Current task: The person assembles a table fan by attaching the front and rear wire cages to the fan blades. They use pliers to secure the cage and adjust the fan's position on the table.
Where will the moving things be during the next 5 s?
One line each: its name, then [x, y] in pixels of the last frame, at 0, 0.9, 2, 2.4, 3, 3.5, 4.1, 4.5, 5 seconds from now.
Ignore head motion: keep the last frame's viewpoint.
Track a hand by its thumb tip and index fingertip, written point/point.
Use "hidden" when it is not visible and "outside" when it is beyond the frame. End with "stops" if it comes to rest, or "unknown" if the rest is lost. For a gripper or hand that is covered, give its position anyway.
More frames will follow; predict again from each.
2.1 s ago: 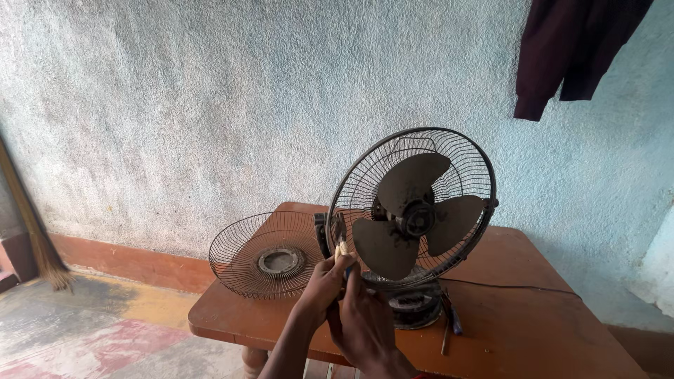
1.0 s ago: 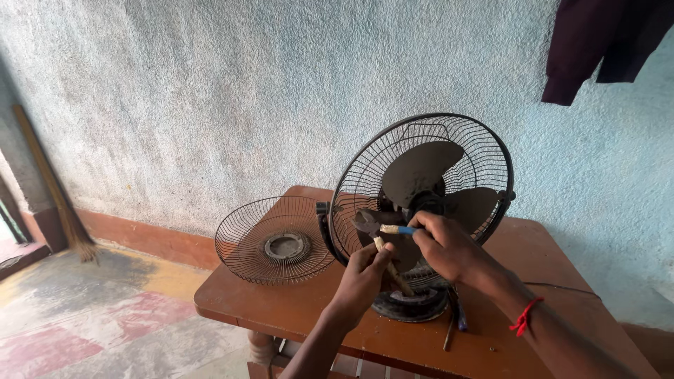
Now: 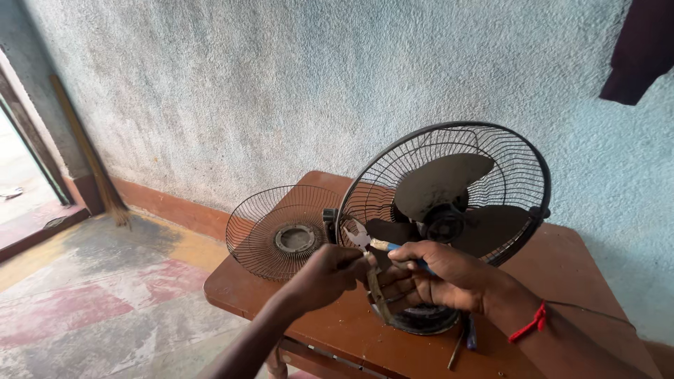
pliers with blue and cream handles: [372, 251] [365, 238] [354, 240] [352, 241] [351, 246] [347, 248] [350, 238] [346, 244] [348, 238]
left hand: [373, 260]/[370, 278] [322, 225]/[330, 205] [329, 213]/[334, 213] stops
right hand: [394, 252]/[381, 269] [372, 236]/[371, 261] [341, 263]/[350, 264] [344, 273]/[352, 272] [340, 273]/[346, 275] [333, 265]/[331, 267] [342, 263]/[341, 269] [333, 266]/[333, 274] [347, 251]/[344, 267]

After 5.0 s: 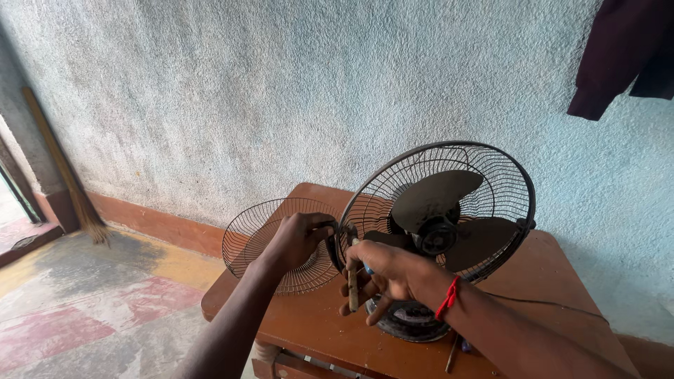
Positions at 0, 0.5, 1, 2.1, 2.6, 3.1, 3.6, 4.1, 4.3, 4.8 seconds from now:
pliers with blue and cream handles: [353, 251] [353, 250] [350, 252] [343, 262] [358, 247] [360, 247] [353, 251] stops
right hand: [352, 263]/[349, 278] [351, 262]/[351, 275] [345, 279]/[342, 287] [331, 285]/[327, 278] [363, 266]/[355, 276] [363, 268]/[361, 278] [350, 271]/[351, 280] [345, 268]/[348, 272] [345, 268]/[346, 272] [351, 262]/[351, 271]

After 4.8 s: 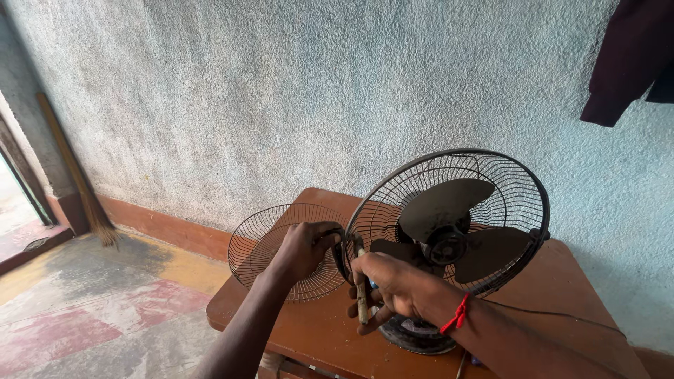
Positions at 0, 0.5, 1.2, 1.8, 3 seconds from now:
pliers with blue and cream handles: [360, 257] [360, 261] [351, 267] [357, 271] [370, 257]
right hand: [357, 270]/[357, 279] [350, 283]/[354, 289] [339, 282]/[339, 278] [348, 293]/[351, 288] [379, 279]/[372, 292]

